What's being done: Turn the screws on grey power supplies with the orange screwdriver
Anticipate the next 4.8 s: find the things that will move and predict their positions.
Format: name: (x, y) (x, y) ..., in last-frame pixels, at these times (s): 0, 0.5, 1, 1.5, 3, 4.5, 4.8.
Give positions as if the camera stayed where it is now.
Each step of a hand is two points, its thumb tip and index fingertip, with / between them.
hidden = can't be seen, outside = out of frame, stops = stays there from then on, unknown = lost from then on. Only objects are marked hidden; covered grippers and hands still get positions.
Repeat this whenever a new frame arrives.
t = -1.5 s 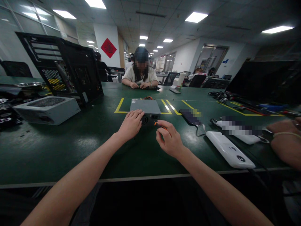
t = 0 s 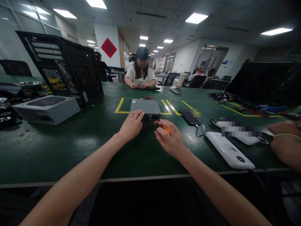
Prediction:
left hand: (142, 122)/(145, 113) (142, 122)/(145, 113) (142, 122)/(146, 113) (142, 123)/(146, 113) (143, 123)/(148, 116) (142, 124)/(148, 119) (142, 124)/(149, 119)

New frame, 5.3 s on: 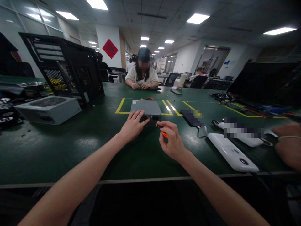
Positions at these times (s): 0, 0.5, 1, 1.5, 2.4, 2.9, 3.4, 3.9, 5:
left hand: (142, 125)/(150, 119) (143, 125)/(150, 119) (143, 124)/(150, 119) (143, 124)/(150, 119) (143, 124)/(150, 119) (143, 124)/(150, 119) (144, 125)/(151, 119) (144, 124)/(150, 119) (148, 118)/(147, 113)

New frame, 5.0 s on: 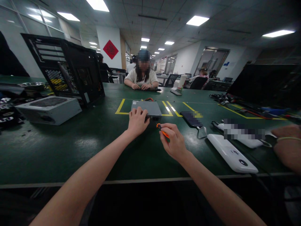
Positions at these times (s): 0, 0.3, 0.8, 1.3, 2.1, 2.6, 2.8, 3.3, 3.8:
orange and black screwdriver: (161, 129) (161, 129) (160, 130) (161, 132) (171, 143) (180, 155) (181, 157) (183, 170) (175, 181)
small metal screw: hidden hidden hidden hidden hidden hidden hidden (135, 133) (143, 145)
left hand: (148, 119)/(147, 114) (149, 119)/(147, 114) (149, 119)/(147, 114) (147, 118)/(147, 114) (131, 140)/(139, 139) (131, 144)/(136, 143) (131, 144)/(134, 144) (134, 131)/(133, 135) (142, 143)/(141, 146)
right hand: (162, 134)/(160, 129) (162, 134)/(160, 129) (161, 136)/(158, 131) (162, 137)/(160, 132) (171, 146)/(176, 142) (181, 158)/(189, 157) (182, 160)/(191, 160) (183, 177)/(197, 177) (181, 193)/(195, 210)

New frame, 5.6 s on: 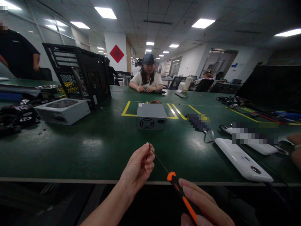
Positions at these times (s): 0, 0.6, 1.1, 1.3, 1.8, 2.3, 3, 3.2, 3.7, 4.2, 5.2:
orange and black screwdriver: (176, 183) (159, 172) (153, 169) (155, 154) (164, 151) (164, 149) (170, 141) (171, 140) (174, 137) (176, 130) (176, 130)
small metal screw: (150, 145) (144, 134) (146, 134) (151, 125) (160, 126) (158, 124) (167, 122) stops
left hand: (150, 144)/(151, 147) (144, 133)/(146, 137) (149, 131)/(148, 138) (153, 123)/(152, 128) (162, 125)/(161, 129) (156, 123)/(161, 127) (154, 126)/(158, 128) (154, 127)/(158, 128) (154, 125)/(157, 126) (147, 119)/(150, 118) (150, 122)/(153, 119)
right hand: (189, 209)/(185, 207) (160, 194)/(154, 187) (153, 199)/(147, 180) (151, 184)/(149, 165) (162, 172)/(160, 161) (162, 170)/(160, 159) (168, 155)/(167, 148) (168, 154)/(166, 147) (175, 147)/(172, 140) (177, 138)/(176, 133) (176, 136)/(176, 131)

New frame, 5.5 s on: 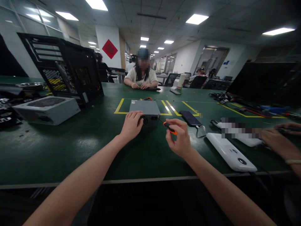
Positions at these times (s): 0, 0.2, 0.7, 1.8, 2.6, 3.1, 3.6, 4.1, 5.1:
right hand: (168, 132)/(168, 126) (167, 134)/(163, 130) (166, 135)/(163, 132) (164, 136)/(161, 135) (168, 135)/(166, 130) (168, 133)/(166, 130) (167, 134)/(165, 130) (170, 132)/(168, 127) (169, 134)/(168, 129)

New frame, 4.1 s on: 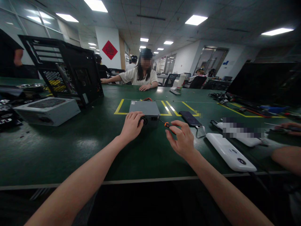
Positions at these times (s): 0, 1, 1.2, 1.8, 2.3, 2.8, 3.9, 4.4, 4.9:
right hand: (169, 132)/(168, 128) (168, 134)/(167, 130) (166, 136)/(163, 133) (167, 134)/(167, 132) (167, 137)/(167, 132) (169, 136)/(171, 135) (169, 134)/(167, 130) stops

